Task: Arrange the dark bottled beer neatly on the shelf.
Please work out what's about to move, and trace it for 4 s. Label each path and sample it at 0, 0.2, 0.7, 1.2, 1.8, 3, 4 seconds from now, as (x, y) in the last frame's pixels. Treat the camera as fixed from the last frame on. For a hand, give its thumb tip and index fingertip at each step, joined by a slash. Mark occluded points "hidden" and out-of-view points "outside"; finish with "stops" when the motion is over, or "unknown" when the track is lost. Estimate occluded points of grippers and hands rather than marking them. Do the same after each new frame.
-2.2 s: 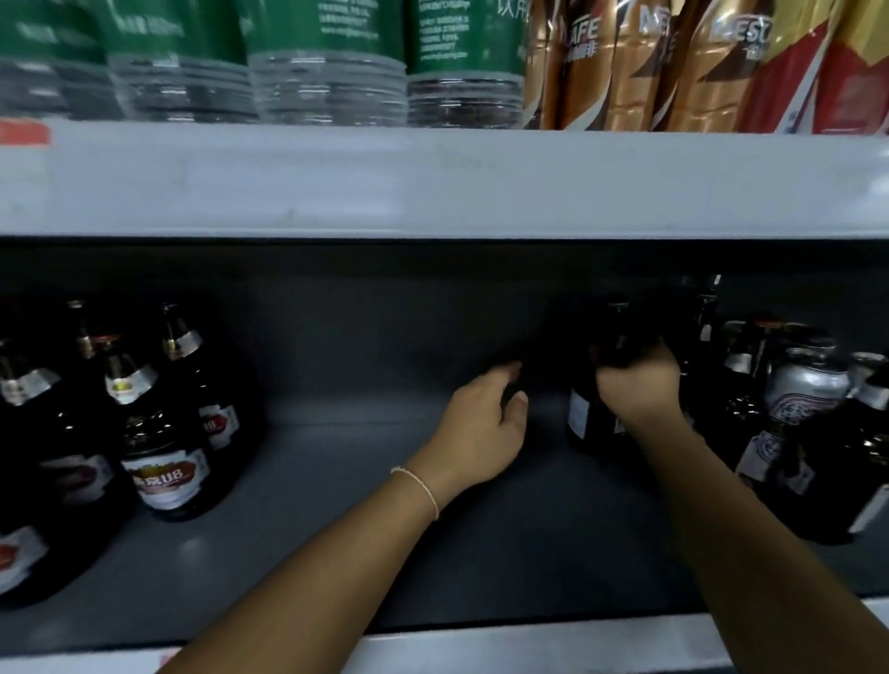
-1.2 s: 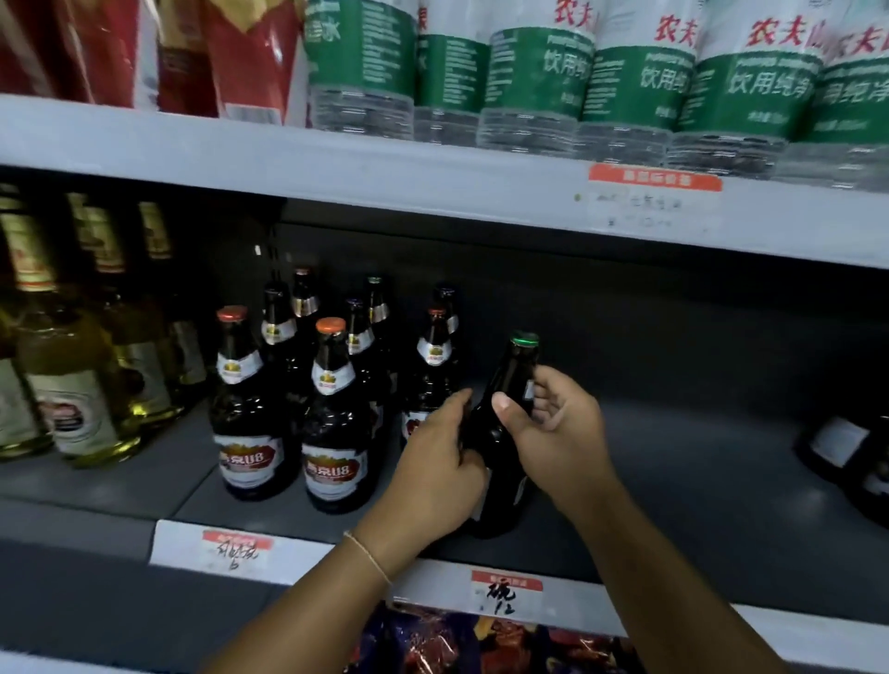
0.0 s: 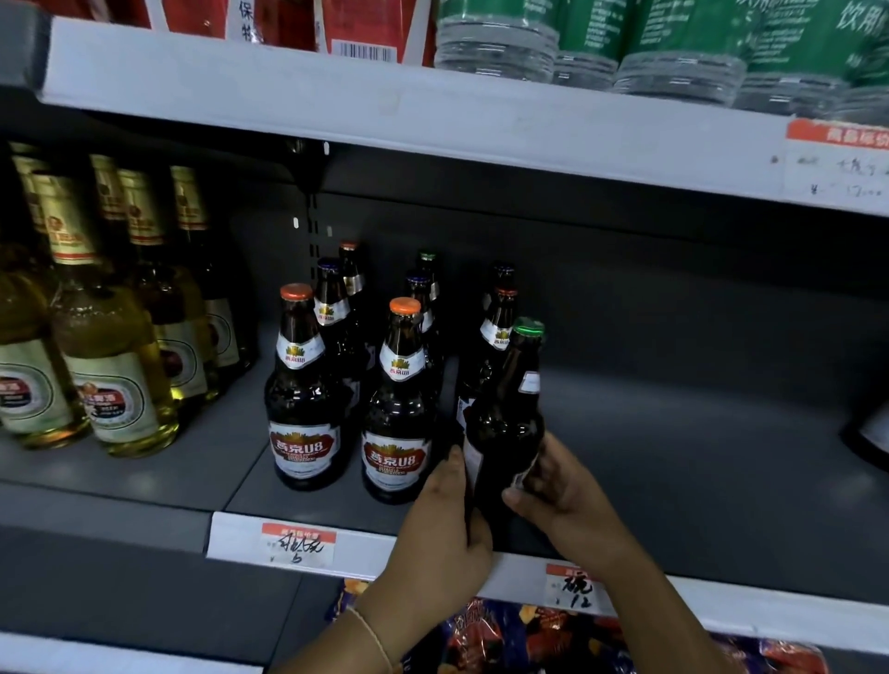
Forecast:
dark beer bottle with green cap: (506, 431) (502, 428) (499, 435) (494, 430) (492, 427) (482, 429) (482, 429)
left hand: (474, 507)/(463, 435) (457, 505)/(471, 441) (454, 515)/(462, 439) (443, 517)/(460, 448) (446, 516)/(453, 450) (741, 436)/(748, 394) outside
right hand: (507, 498)/(505, 432) (485, 502)/(503, 435) (484, 516)/(494, 445) (474, 522)/(490, 451) (478, 516)/(494, 448) (751, 467)/(755, 427) outside

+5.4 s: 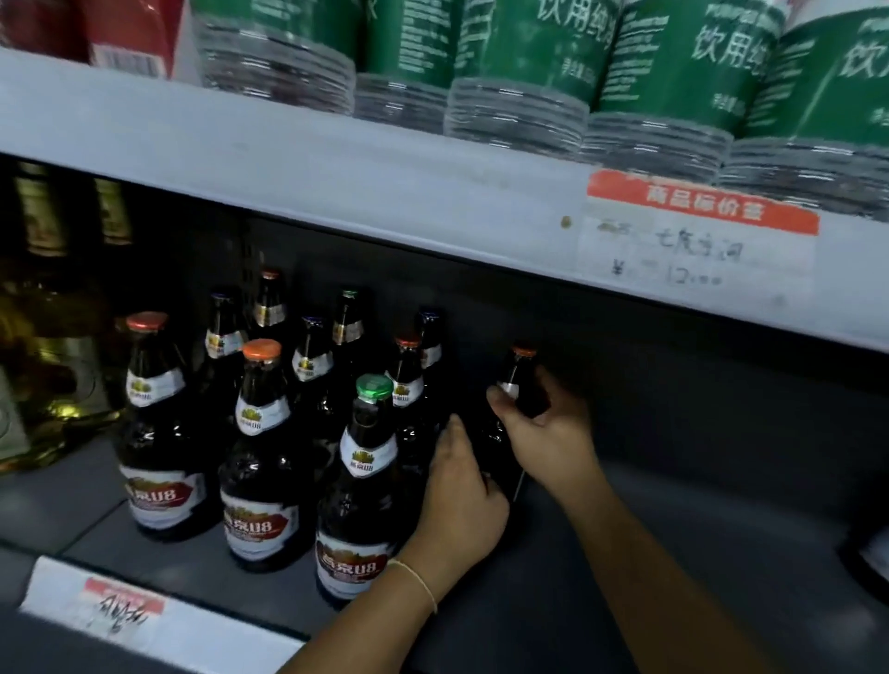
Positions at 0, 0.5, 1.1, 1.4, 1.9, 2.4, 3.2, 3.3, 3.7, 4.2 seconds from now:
dark beer bottle with orange-red cap: (506, 438) (501, 432) (497, 420) (495, 414) (495, 413) (493, 411) (492, 421) stops
left hand: (482, 476)/(451, 411) (489, 496)/(477, 430) (488, 496)/(484, 432) (490, 503)/(476, 439) (485, 500)/(474, 436) (486, 503)/(481, 438) (758, 516)/(767, 469) (851, 542)/(860, 495) outside outside
right hand: (490, 387)/(513, 365) (498, 430)/(519, 404) (502, 440)/(513, 418) (484, 470)/(515, 424) (485, 469)/(506, 427) (485, 469)/(501, 432) (880, 500)/(881, 488) outside outside outside

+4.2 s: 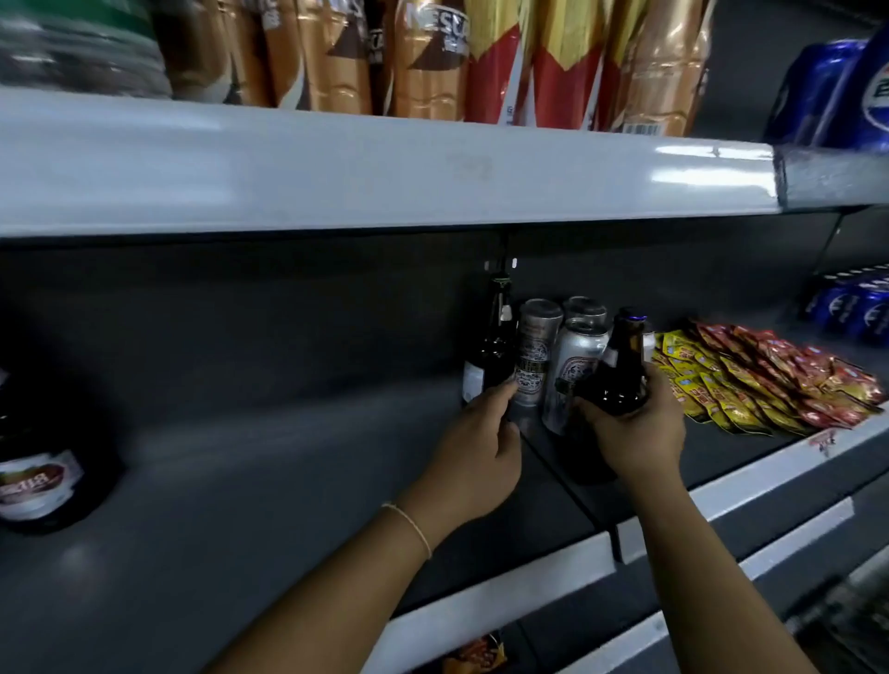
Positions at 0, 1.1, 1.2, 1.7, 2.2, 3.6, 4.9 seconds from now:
dark beer bottle with blue cap: (608, 403) (63, 503) (6, 519) outside outside outside outside
left hand: (513, 420)/(514, 374) outside outside outside outside outside outside
right hand: (576, 403)/(622, 368) (3, 551)/(76, 451) outside/(23, 459) outside outside/(5, 509) outside (7, 545)/(34, 498)

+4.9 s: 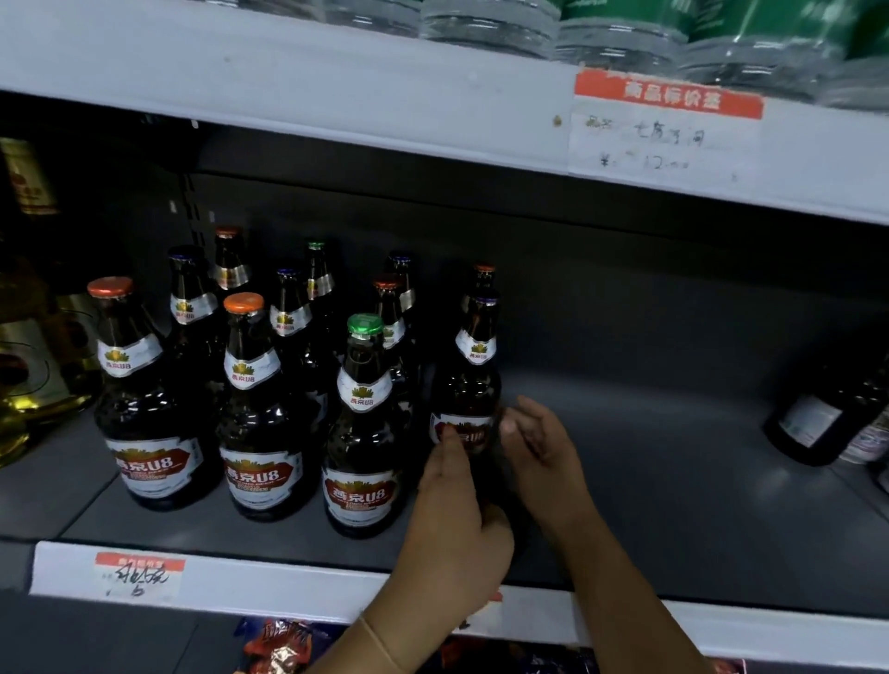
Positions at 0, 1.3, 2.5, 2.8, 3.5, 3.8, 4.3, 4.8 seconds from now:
dark beer bottle with blue cap: (467, 392) (481, 326) stops
dark beer bottle with green cap: (825, 403) (821, 396) (547, 446) (500, 449) (483, 445) (479, 441) (470, 439) (466, 438)
left hand: (484, 495)/(454, 414) (876, 382)/(863, 348) (525, 452)/(527, 386) (474, 484)/(463, 402) (485, 506)/(459, 436) (469, 502)/(435, 442) (463, 501)/(438, 448) (437, 502)/(430, 458)
right hand: (501, 426)/(510, 400) (854, 362)/(852, 360) (555, 395)/(557, 388) (490, 408)/(493, 392) (504, 462)/(505, 412) (494, 517)/(489, 452) (467, 532)/(488, 446) (458, 547)/(483, 448)

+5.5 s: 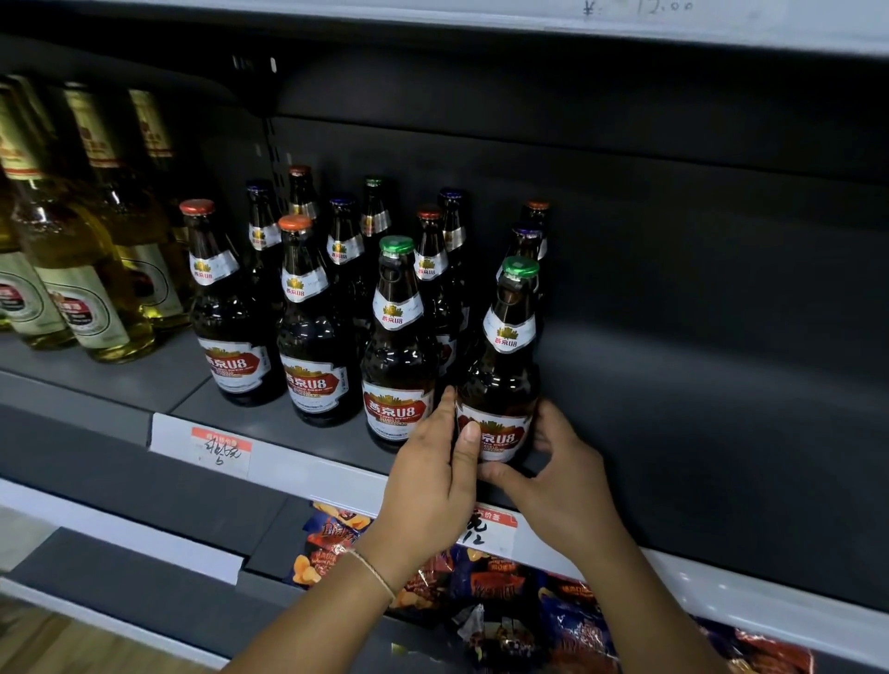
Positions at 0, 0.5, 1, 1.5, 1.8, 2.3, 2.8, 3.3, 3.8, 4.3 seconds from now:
dark beer bottle with blue cap: (522, 247) (522, 247) (522, 247) (522, 247) (522, 247) (522, 247) (514, 268) (515, 269) (498, 280) (498, 280)
dark beer bottle with green cap: (500, 372) (501, 374) (504, 373) (498, 375) (502, 380) (499, 377) (497, 379) (497, 378) (495, 372) (476, 383)
left hand: (473, 422)/(455, 378) (474, 428)/(445, 381) (481, 426)/(451, 377) (474, 450)/(443, 389) (518, 456)/(448, 390) (513, 453)/(459, 435) (512, 451)/(457, 425) (512, 448)/(457, 422) (519, 452)/(455, 443) (358, 413)/(350, 415)
right hand: (474, 471)/(506, 397) (477, 463)/(504, 400) (480, 455)/(507, 395) (521, 406)/(548, 361) (533, 340)/(525, 319) (513, 372)/(508, 324) (535, 344)/(544, 313) (531, 350)/(536, 321) (567, 327)/(576, 315) (367, 409)/(371, 376)

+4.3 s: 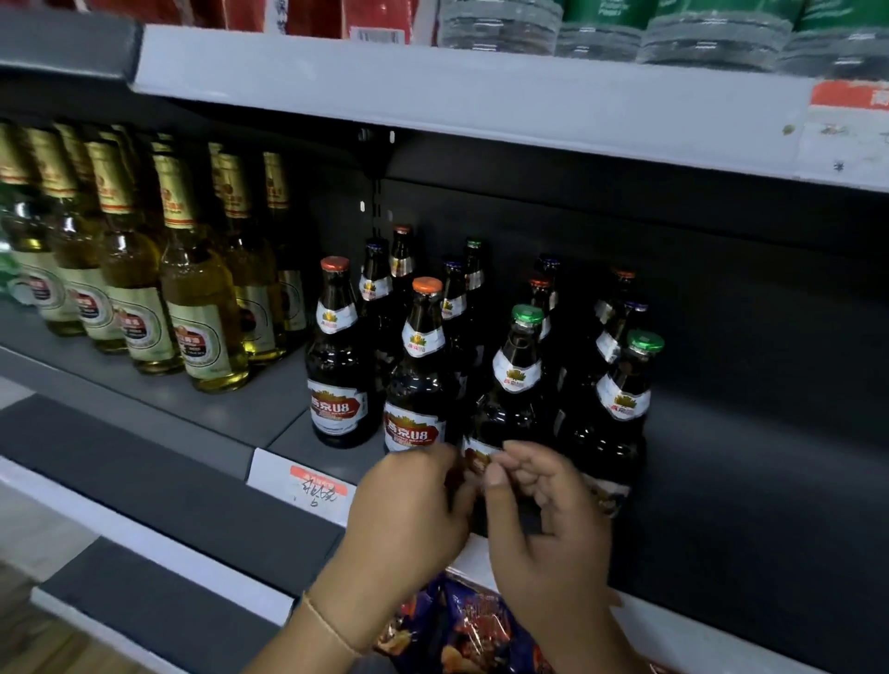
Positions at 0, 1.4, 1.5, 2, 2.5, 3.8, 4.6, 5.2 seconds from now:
dark beer bottle with blue cap: (451, 327) (451, 327) (451, 327) (451, 327) (443, 309) (426, 299) (426, 299) (436, 301)
left hand: (473, 472)/(460, 472) (357, 425)/(338, 379) (355, 420)/(338, 369) (425, 375)/(410, 312) (449, 387)/(410, 312) (447, 385)/(416, 316) (446, 389)/(414, 319) (447, 395)/(414, 316)
right hand: (498, 474)/(501, 441) (385, 392)/(460, 339) (386, 392)/(461, 344) (444, 236)/(455, 219) (436, 264)/(448, 265) (455, 252)/(467, 234) (457, 240)/(474, 235) (448, 290)/(453, 281)

